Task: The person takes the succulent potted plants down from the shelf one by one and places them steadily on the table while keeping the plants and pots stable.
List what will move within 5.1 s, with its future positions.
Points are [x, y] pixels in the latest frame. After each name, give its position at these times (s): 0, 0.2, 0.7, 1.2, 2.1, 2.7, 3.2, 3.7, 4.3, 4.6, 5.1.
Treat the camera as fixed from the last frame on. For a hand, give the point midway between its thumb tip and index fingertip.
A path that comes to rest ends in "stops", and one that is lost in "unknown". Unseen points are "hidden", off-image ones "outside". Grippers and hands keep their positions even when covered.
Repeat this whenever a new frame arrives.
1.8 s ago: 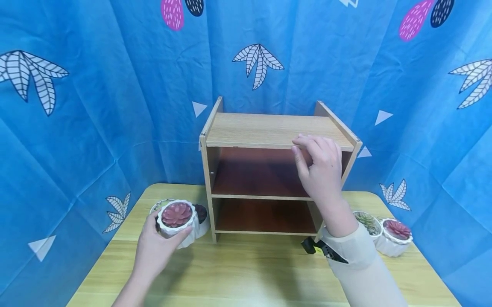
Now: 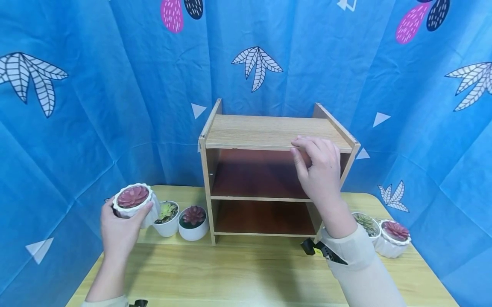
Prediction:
red succulent in ribbed white pot: [136, 204] [132, 204] [127, 207] [125, 209] [123, 214] [125, 220] [128, 222] [130, 225] [132, 227] stops
left hand: [127, 200] [124, 201] [117, 204] [115, 206] [112, 211] [115, 217] unknown

